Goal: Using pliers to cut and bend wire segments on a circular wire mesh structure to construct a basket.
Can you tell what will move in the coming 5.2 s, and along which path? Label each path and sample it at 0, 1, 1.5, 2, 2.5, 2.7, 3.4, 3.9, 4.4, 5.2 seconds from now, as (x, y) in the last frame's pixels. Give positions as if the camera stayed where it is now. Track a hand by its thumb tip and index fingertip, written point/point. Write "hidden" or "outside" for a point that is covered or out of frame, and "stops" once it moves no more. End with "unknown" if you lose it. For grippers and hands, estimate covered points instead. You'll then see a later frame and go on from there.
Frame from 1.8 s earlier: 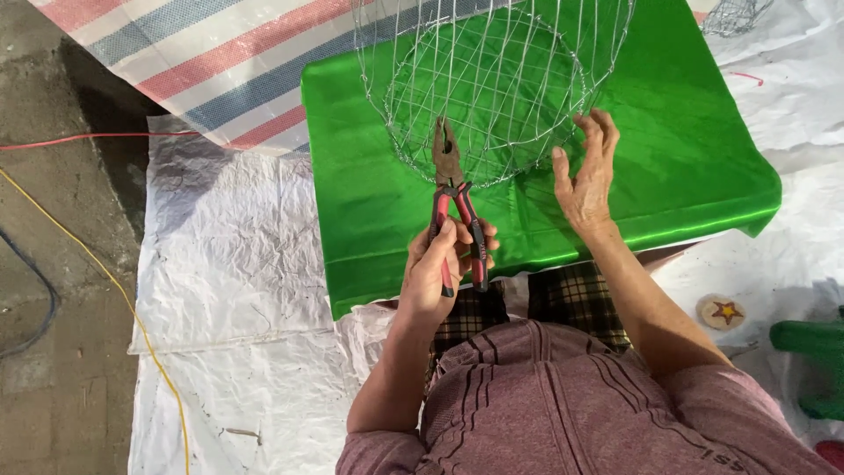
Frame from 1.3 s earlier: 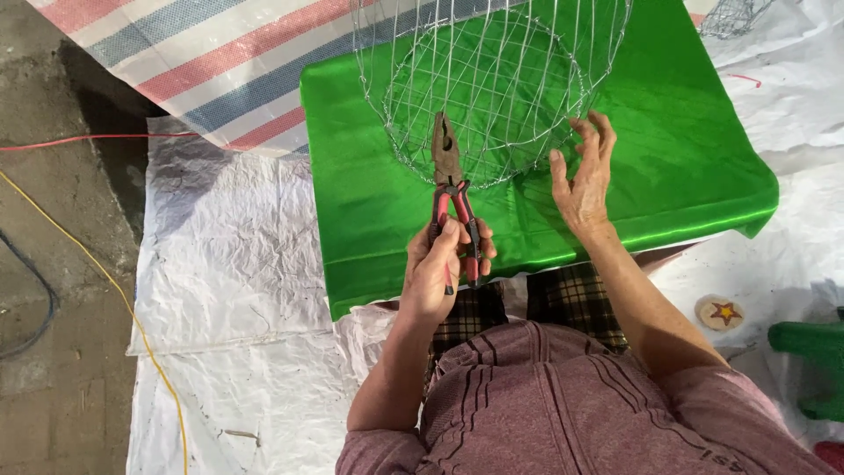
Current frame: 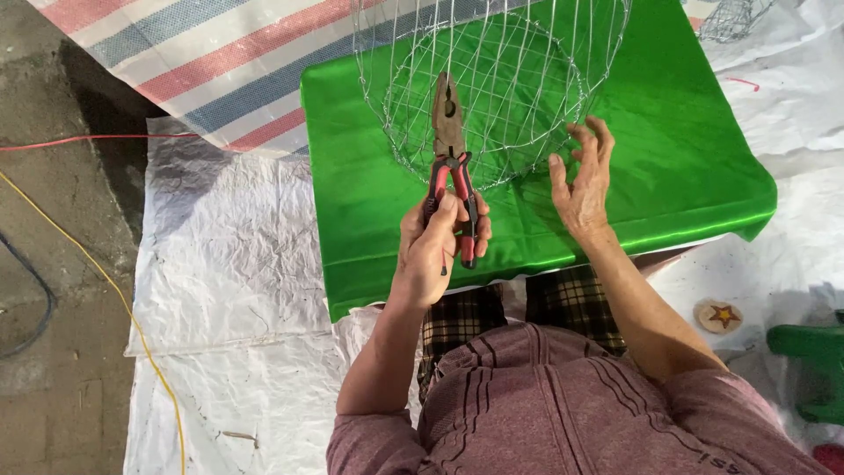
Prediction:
red and black handled pliers: (451, 165) (448, 116) (420, 145) (452, 134) (453, 130) (460, 138) (486, 149) (489, 168) (570, 136) (700, 86)
round wire mesh basket: (488, 75) (488, 75) (488, 75) (488, 75) (488, 75) (488, 75) (488, 75) (488, 75) (488, 75) (522, 61)
left hand: (449, 198)/(463, 218) (444, 158)/(464, 182) (412, 179)/(438, 205) (440, 168)/(468, 194) (424, 159)/(448, 187) (444, 170)/(473, 197) (483, 196)/(505, 218) (482, 183)/(491, 188) (385, 30)/(367, 11) (436, 8)/(436, 9)
right hand: (552, 152)/(568, 124) (551, 153)/(565, 126) (553, 152)/(566, 125) (553, 153)/(566, 125) (556, 151)/(568, 124) (556, 151)/(568, 125) (532, 212)/(522, 181) (510, 236)/(513, 234) (594, 217)/(571, 170) (714, 174)/(703, 163)

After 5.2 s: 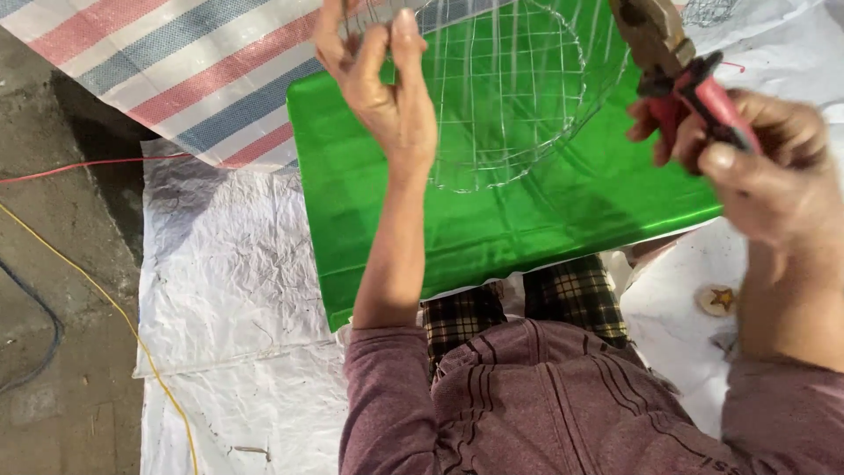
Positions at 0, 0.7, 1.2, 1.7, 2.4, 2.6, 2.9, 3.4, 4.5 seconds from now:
red and black handled pliers: (679, 79) (635, 66) (626, 60) (617, 51) (608, 54) (605, 56) (604, 56) (617, 68) (606, 76)
round wire mesh basket: (498, 69) (486, 76) stops
left hand: (413, 20)/(413, 21) (462, 71)/(429, 57) (518, 100)/(506, 102) (520, 103)/(508, 110) (515, 105)/(508, 113) (514, 106)/(507, 115) (515, 106)/(508, 115) (516, 102)/(506, 111) (513, 106)/(505, 109)
right hand: (700, 165)/(689, 156) (680, 132)/(670, 108) (670, 122)/(661, 84) (665, 109)/(672, 54) (635, 83)/(673, 40) (656, 72)/(677, 37) (646, 84)/(674, 38) (682, 110)/(659, 58) (668, 123)/(639, 71)

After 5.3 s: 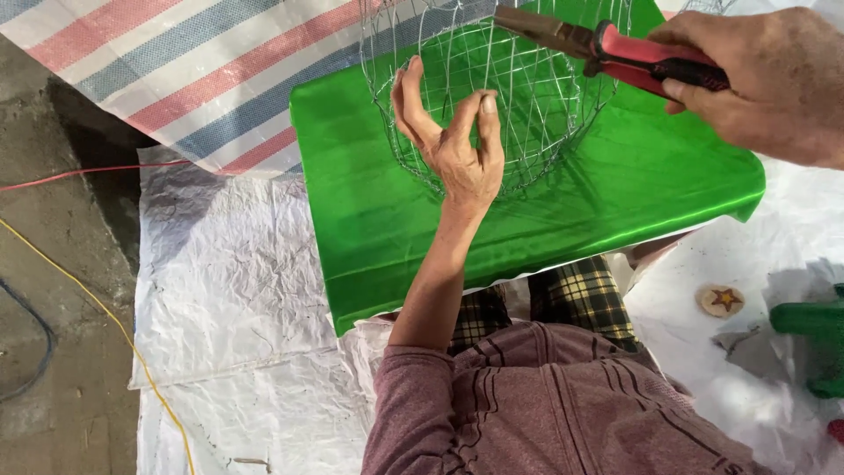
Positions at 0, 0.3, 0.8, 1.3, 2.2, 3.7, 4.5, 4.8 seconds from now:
red and black handled pliers: (603, 49) (609, 38) (594, 42) (592, 84) (573, 124) (547, 110) (556, 93) (555, 91)
left hand: (489, 97)/(493, 97) (488, 95)/(490, 94) (485, 100)/(487, 89) (492, 126)/(488, 111) (537, 142)/(553, 132) (535, 142)/(548, 142) (559, 135)/(566, 144) (504, 104)/(484, 92)
right hand: (678, 79)/(658, 46) (695, 69)/(668, 29) (660, 66)/(666, 27) (664, 118)/(618, 72) (635, 198)/(602, 180) (615, 135)/(591, 151) (602, 170)/(585, 66) (610, 170)/(585, 71)

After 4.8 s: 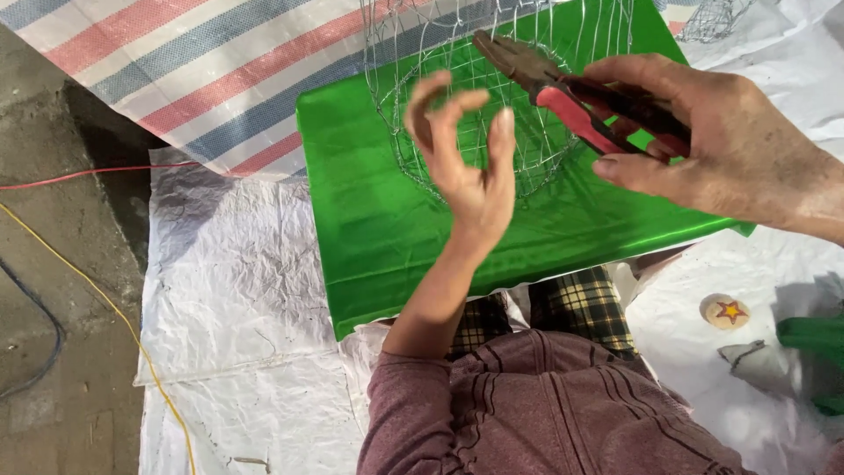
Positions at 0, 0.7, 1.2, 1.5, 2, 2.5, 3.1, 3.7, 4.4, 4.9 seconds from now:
red and black handled pliers: (561, 96) (567, 99) (574, 105) (577, 106) (582, 92) (576, 87) (578, 80) (577, 83) (579, 81) (580, 115)
left hand: (511, 109)/(492, 96) (582, 160)/(590, 154) (589, 153)/(599, 155) (588, 161)/(601, 160) (599, 143)/(608, 143) (607, 137)/(607, 142) (525, 98)/(493, 94) (498, 94)/(495, 90) stops
right hand: (614, 173)/(590, 77) (614, 184)/(594, 102) (651, 128)/(612, 83) (672, 115)/(623, 76) (669, 93)/(623, 63) (656, 169)/(604, 58) (643, 132)/(629, 54) (647, 125)/(634, 57) (626, 109)/(627, 47) (630, 172)/(616, 90)

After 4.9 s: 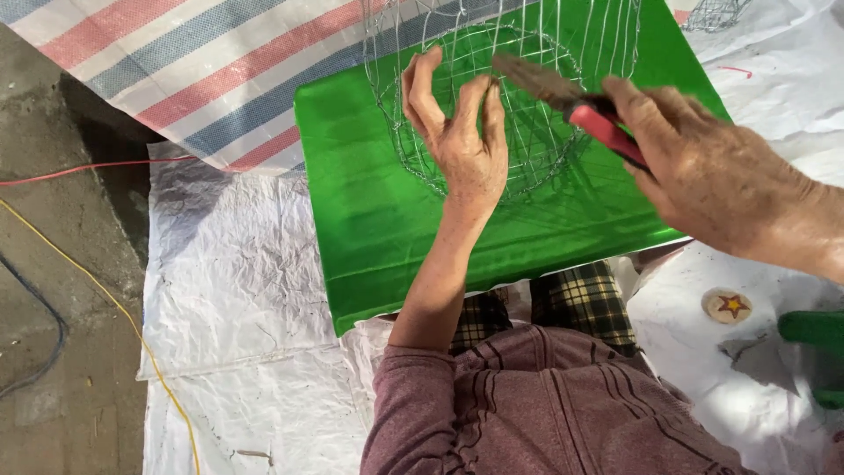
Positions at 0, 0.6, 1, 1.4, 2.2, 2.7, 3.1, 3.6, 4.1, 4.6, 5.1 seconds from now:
red and black handled pliers: (580, 108) (654, 150) (643, 138) (637, 147) (637, 143) (643, 144) (666, 136) (636, 157) (632, 149) (632, 143) (625, 197)
left hand: (495, 85)/(494, 82) (486, 135)/(461, 114) (491, 171)/(421, 136) (474, 169)/(399, 148) (473, 167)/(408, 145) (474, 169)/(411, 147) (481, 178)/(419, 156) (483, 185)/(418, 167) (483, 187)/(422, 165) (483, 185)/(422, 162) (477, 180)/(417, 156)
right hand: (632, 166)/(618, 82) (651, 208)/(640, 158) (623, 173)/(636, 139) (620, 181)/(633, 152) (619, 176)/(631, 150) (625, 176)/(635, 151) (644, 187)/(658, 154) (653, 212)/(631, 164) (646, 198)/(631, 179) (650, 191)/(627, 159) (647, 243)/(617, 204)

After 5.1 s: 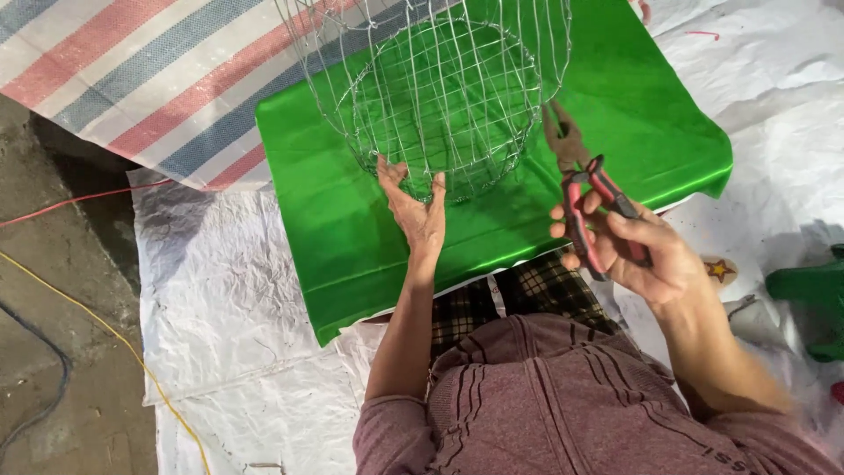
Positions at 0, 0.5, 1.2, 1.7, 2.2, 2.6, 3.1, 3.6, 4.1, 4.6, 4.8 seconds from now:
red and black handled pliers: (583, 179) (569, 176) (572, 179) (593, 146) (574, 146) (549, 154) (535, 138) (524, 141) (529, 140) (536, 126) (532, 126)
left hand: (444, 175)/(380, 158) (446, 172)/(382, 156) (443, 172)/(382, 155) (444, 171)/(380, 156) (441, 180)/(368, 172) (453, 147)/(405, 122) (468, 149)/(456, 146) (462, 152)/(460, 150) stops
right hand: (609, 223)/(577, 186) (599, 215)/(568, 186) (598, 220)/(567, 194) (607, 204)/(599, 168) (602, 201)/(594, 179) (585, 198)/(574, 167) (576, 183)/(562, 147) (575, 175)/(554, 142) (572, 172)/(570, 149) (587, 153)/(589, 120) (560, 146)/(546, 94)

